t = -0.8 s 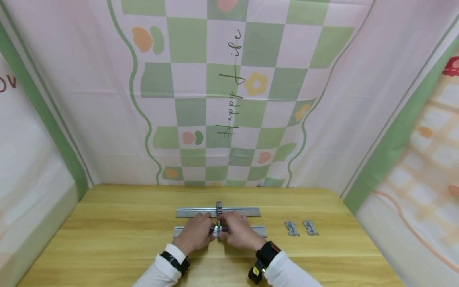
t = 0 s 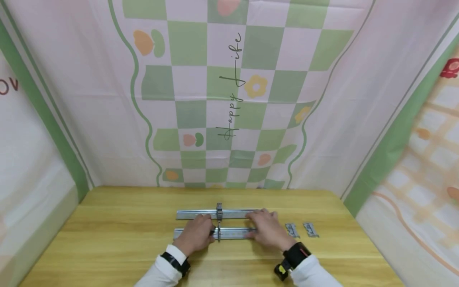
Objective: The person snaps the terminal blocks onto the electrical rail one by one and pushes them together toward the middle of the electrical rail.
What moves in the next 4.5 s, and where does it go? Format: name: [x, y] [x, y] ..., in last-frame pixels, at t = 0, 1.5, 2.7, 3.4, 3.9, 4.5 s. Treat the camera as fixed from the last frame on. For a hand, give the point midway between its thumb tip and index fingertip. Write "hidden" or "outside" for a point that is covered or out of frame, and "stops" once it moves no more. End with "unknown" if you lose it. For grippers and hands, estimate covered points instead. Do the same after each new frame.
gray terminal block: [293, 230] [291, 233] [253, 232] [225, 230] [222, 230] [221, 231]
right hand: [255, 226] [302, 237] [261, 230] [235, 230] [232, 227] [230, 229]

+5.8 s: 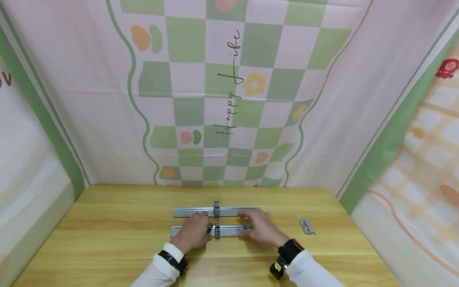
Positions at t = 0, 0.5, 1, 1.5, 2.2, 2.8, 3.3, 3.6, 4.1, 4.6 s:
gray terminal block: [307, 227] [305, 227] [303, 226] [302, 227] [291, 223] [279, 220] [246, 222] [229, 224] [221, 226] [220, 228]
right hand: [247, 224] [296, 222] [309, 227] [310, 228] [312, 227] [286, 220] [253, 218] [237, 218] [229, 220] [228, 224]

